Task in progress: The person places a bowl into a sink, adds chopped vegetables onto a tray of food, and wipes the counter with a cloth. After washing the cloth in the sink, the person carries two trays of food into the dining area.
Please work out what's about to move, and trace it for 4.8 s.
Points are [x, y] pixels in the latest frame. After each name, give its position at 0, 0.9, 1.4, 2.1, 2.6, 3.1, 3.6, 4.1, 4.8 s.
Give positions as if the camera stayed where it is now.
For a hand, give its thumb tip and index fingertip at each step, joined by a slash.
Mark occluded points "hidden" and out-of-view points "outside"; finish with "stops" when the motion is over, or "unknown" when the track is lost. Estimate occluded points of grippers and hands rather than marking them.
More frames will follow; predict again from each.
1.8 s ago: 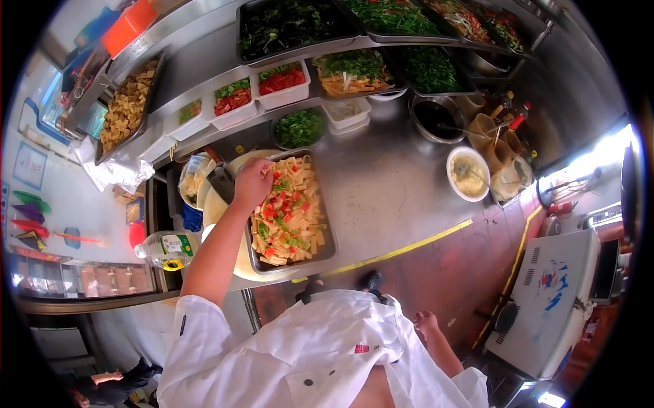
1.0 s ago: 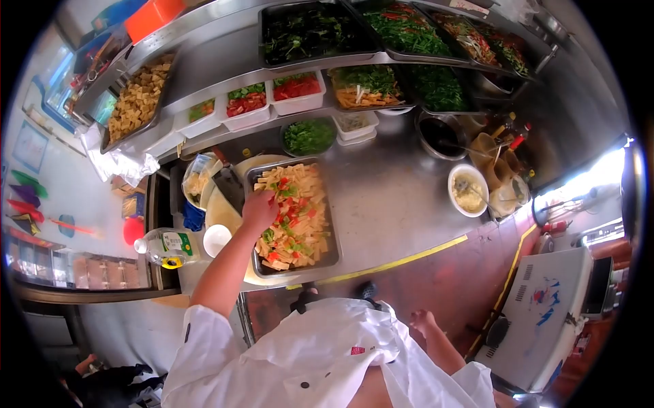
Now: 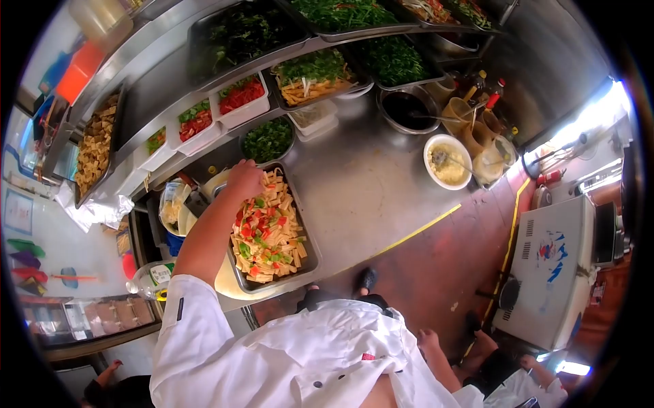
white paper cup: [193, 265] [193, 265] [193, 265] [184, 250] [202, 248] stops
clear plastic oil jug with green label: [155, 279] [155, 279] [155, 279] [155, 279] [155, 279] [155, 279] [155, 279] [155, 279] [157, 297]
left hand: [260, 188]/[258, 184] [256, 214]/[258, 205] [209, 294]/[213, 294] [187, 261]/[190, 258] [201, 255]/[206, 256] [199, 261]/[207, 264] [253, 286]/[256, 287] [196, 295]/[192, 298] [162, 312]/[159, 314]
right hand: [419, 330]/[418, 332] [415, 328]/[414, 331] [392, 279]/[390, 280] [385, 305]/[384, 303] [390, 306]/[390, 306] [412, 313]/[411, 312] [427, 298]/[421, 299] [413, 292]/[410, 292] [359, 300]/[357, 297]

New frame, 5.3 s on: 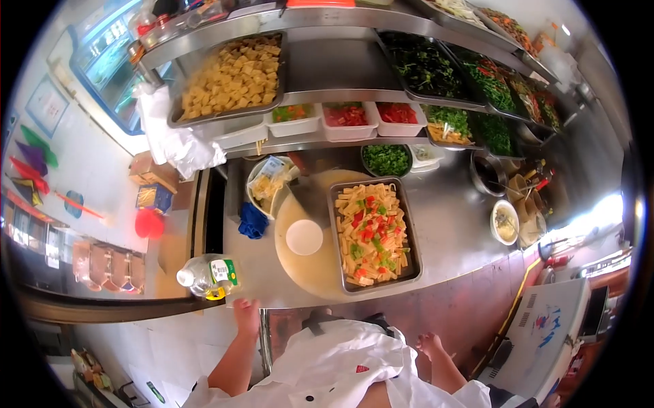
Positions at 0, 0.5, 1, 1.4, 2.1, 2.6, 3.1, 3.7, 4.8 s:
blue cloth: [252, 221] [254, 218] [257, 262] [420, 330] [469, 294] [404, 285] [414, 266] [415, 212] [412, 206]
left hand: [255, 296]/[247, 297] [258, 225]/[250, 218] [246, 268]/[239, 262] [428, 333]/[429, 319] [475, 294]/[474, 285] [407, 287]/[394, 285] [421, 267]/[408, 267] [417, 208]/[406, 210] [411, 195]/[401, 195]
right hand: [418, 338]/[416, 338] [421, 359]/[417, 363] [427, 361]/[424, 362] [454, 358]/[451, 358] [437, 401]/[435, 401] [494, 335]/[491, 335] [504, 318]/[501, 319] [506, 332]/[503, 335] [505, 322]/[502, 324]

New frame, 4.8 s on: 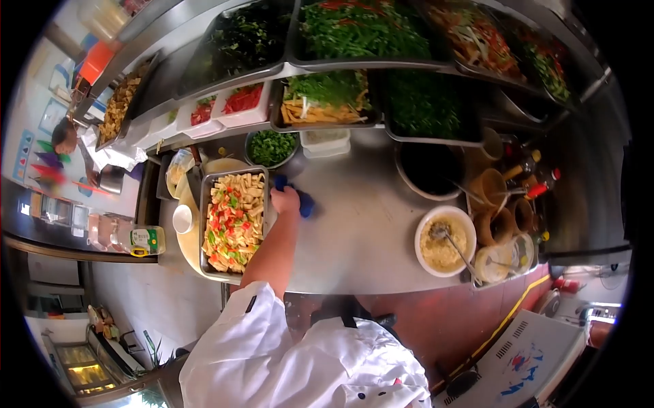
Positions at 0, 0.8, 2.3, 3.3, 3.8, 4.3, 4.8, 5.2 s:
blue cloth: [297, 198] [244, 148] [315, 195] [294, 206] [287, 168] [322, 195] [316, 162] [337, 152]
left hand: [287, 187]/[279, 185] [232, 138]/[234, 139] [312, 187]/[303, 179] [294, 197]/[282, 191] [286, 154]/[284, 144] [322, 203]/[330, 189] [321, 164]/[320, 147] [338, 159]/[348, 147]
right hand: [422, 369]/[421, 369] [410, 376]/[411, 376] [416, 375]/[413, 376] [425, 373]/[422, 374] [419, 385]/[417, 387] [428, 381]/[425, 384] [413, 399]/[411, 401] [404, 397]/[402, 398]

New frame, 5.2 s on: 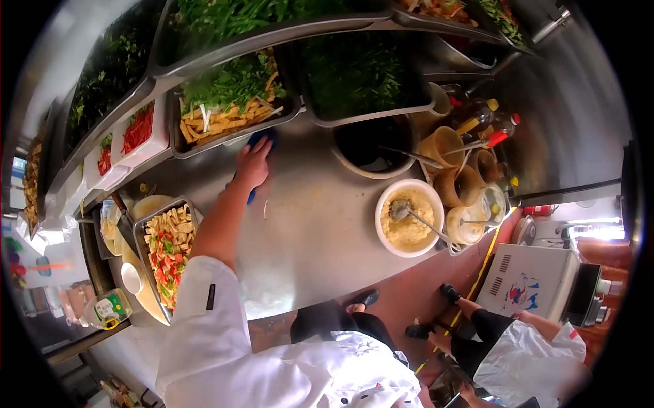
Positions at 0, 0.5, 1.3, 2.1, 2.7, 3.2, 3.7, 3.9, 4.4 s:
blue cloth: [261, 153] [286, 223] [272, 252] [315, 169] [300, 182] [306, 175] [316, 213] [298, 215] [324, 227]
left hand: [264, 161]/[271, 144] [285, 228]/[298, 217] [287, 259]/[270, 248] [312, 182]/[325, 175] [300, 163]/[300, 140] [315, 148]/[326, 139] [310, 209]/[327, 200] [286, 238]/[293, 211] [322, 219]/[317, 210]
right hand: [420, 373]/[418, 374] [415, 364]/[413, 364] [422, 354]/[420, 355] [386, 388]/[384, 389] [394, 382]/[391, 382] [379, 395]/[377, 394] [388, 378]/[386, 378] [388, 379]/[384, 380] [407, 370]/[403, 370]

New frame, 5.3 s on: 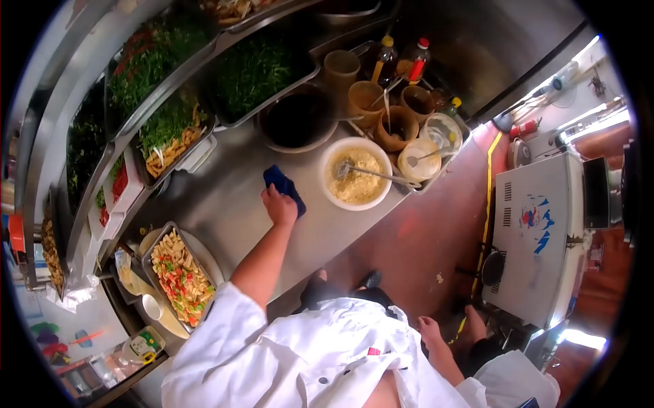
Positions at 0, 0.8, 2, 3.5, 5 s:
blue cloth: [284, 189] [261, 241] [294, 193] [330, 213] [362, 228]
left hand: [283, 195]/[272, 183] [250, 238]/[237, 227] [291, 187]/[298, 178] [330, 227]/[331, 210] [356, 232]/[364, 233]
right hand: [420, 317]/[418, 319] [422, 315]/[418, 317] [402, 348]/[398, 349] [406, 324]/[402, 326] [392, 320]/[392, 320]

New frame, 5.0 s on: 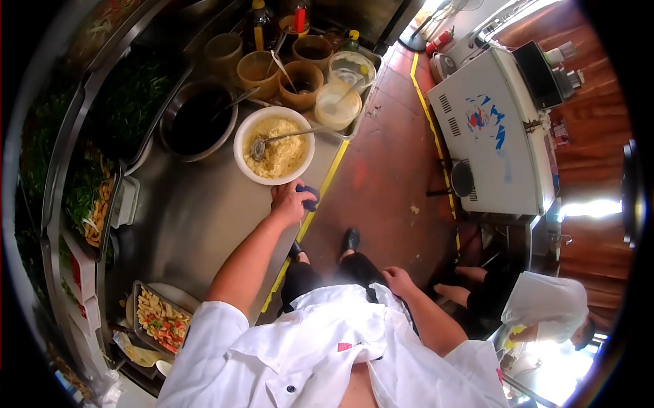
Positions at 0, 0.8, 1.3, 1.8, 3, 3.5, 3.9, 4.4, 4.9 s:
blue cloth: [308, 197] [256, 215] [298, 241] [311, 304] outside outside outside [136, 379] [265, 377]
left hand: [303, 204]/[312, 201] [250, 230]/[256, 212] [292, 254]/[298, 239] [305, 312]/[302, 289] outside outside outside [128, 380]/[126, 376] [251, 384]/[252, 369]
right hand: [385, 273]/[385, 272] [325, 236]/[314, 245] [308, 234]/[299, 234] [331, 269]/[317, 273] [111, 359]/[123, 356] [133, 374]/[128, 371] [132, 376]/[132, 373] [297, 368]/[288, 361] [427, 308]/[423, 306]

